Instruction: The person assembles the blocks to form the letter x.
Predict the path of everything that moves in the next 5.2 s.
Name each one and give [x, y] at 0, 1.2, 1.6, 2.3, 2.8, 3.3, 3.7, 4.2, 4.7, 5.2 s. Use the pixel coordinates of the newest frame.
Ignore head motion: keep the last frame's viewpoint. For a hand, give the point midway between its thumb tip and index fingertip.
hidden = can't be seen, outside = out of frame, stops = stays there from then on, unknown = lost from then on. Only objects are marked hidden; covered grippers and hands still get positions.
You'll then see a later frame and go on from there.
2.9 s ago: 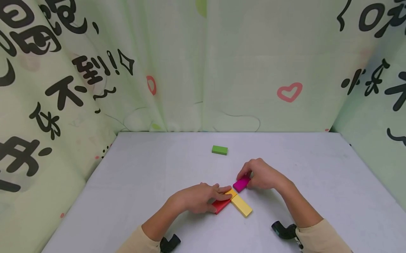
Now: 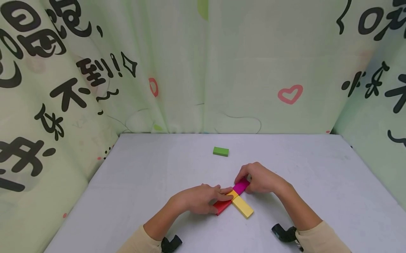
left hand: [231, 202] [231, 200] [228, 194] [225, 192] [225, 191] unknown
right hand: [244, 186] [242, 182] [243, 182] [246, 197] [245, 201] stops

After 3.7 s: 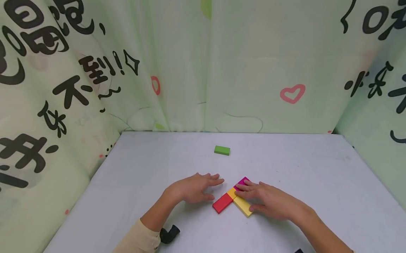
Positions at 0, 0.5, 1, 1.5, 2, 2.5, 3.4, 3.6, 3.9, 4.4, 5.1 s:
green rectangular block: [222, 150] [222, 150] [222, 150] [222, 150] [222, 150] [222, 150] [222, 150] [223, 150] [222, 150] [222, 153] [222, 159]
left hand: [224, 189] [222, 176] [219, 162] [220, 151] [226, 149] [228, 148] [228, 148] [228, 148] [228, 149] [227, 151] [228, 157]

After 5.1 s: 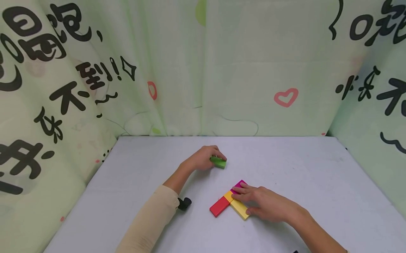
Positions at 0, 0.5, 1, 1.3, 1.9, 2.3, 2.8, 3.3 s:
green rectangular block: [218, 162] [218, 168] [218, 176] [218, 181] [219, 184] [220, 186] stops
left hand: [224, 160] [224, 167] [224, 175] [225, 180] [226, 183] [227, 185] stops

